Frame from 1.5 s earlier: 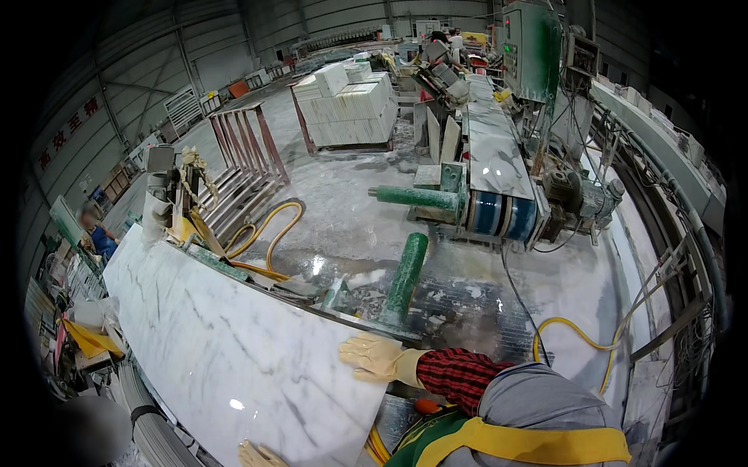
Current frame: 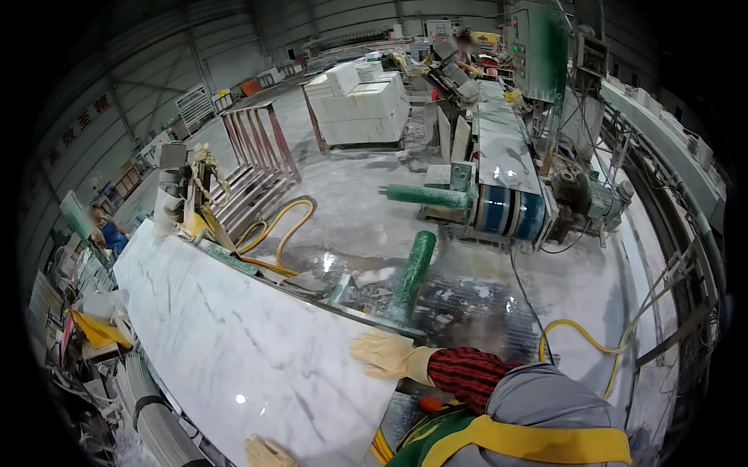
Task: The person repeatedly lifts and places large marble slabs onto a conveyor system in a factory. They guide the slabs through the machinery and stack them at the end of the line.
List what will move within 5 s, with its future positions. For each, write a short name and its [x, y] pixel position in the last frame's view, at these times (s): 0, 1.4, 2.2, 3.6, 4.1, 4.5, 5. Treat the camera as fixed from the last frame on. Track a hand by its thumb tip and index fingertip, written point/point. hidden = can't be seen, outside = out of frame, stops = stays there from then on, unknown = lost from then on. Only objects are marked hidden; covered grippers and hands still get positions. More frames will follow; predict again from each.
right hand: [368, 369]/[355, 352] [375, 369]/[363, 354] [382, 371]/[369, 355] [412, 363]/[401, 347] [435, 375]/[430, 358] [419, 393]/[418, 401] [405, 398]/[416, 407]

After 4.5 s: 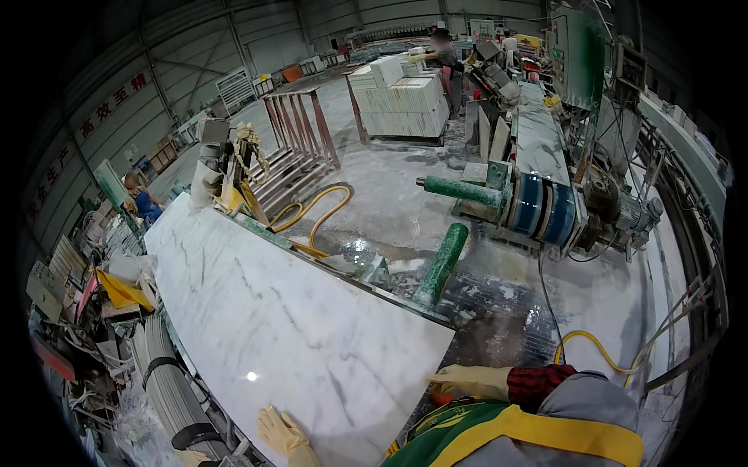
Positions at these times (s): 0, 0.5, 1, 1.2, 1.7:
right hand: [434, 379]/[431, 388] [419, 383]/[428, 394] stops

